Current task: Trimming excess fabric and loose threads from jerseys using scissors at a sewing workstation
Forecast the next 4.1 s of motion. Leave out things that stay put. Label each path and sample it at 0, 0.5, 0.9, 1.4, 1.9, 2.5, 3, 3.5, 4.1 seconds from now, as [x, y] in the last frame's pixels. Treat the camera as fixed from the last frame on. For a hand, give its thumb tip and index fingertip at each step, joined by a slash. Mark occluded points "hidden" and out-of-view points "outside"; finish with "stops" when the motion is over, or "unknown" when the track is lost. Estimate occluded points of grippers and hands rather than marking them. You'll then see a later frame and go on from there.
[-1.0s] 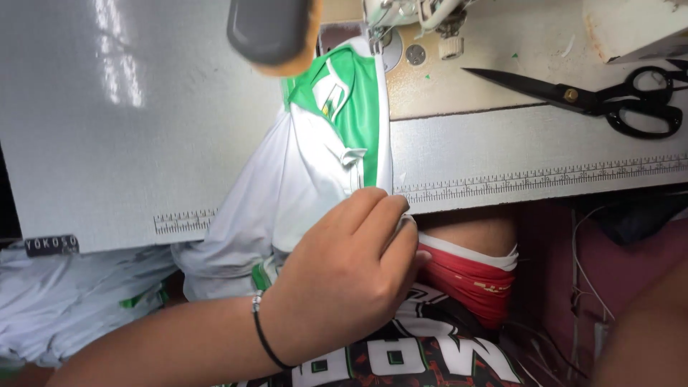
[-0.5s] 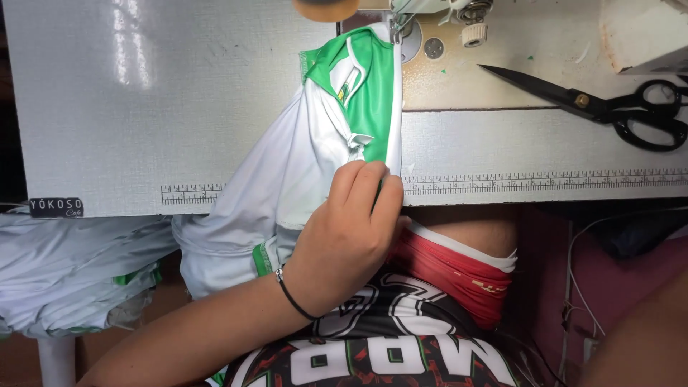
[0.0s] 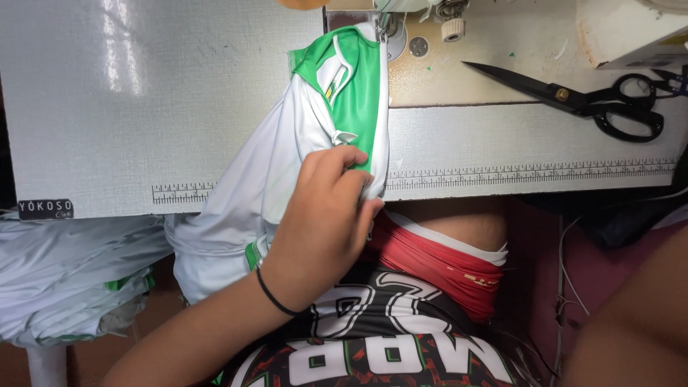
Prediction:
white and green jersey: [296, 156] [282, 105] [270, 94] [283, 146] [259, 117] [192, 92] [186, 82] [178, 84] [241, 103]
left hand: [376, 200]/[365, 190] [340, 161]/[338, 141] [292, 99]/[273, 72] [253, 149]/[278, 135] unknown
right hand: [680, 152]/[647, 155] [272, 219]/[287, 226] [272, 239]/[251, 191] [344, 113]/[333, 90] [333, 73]/[342, 60] [377, 60]/[373, 33] [399, 55]/[378, 43] [375, 58]/[379, 65] [407, 119]/[401, 124]

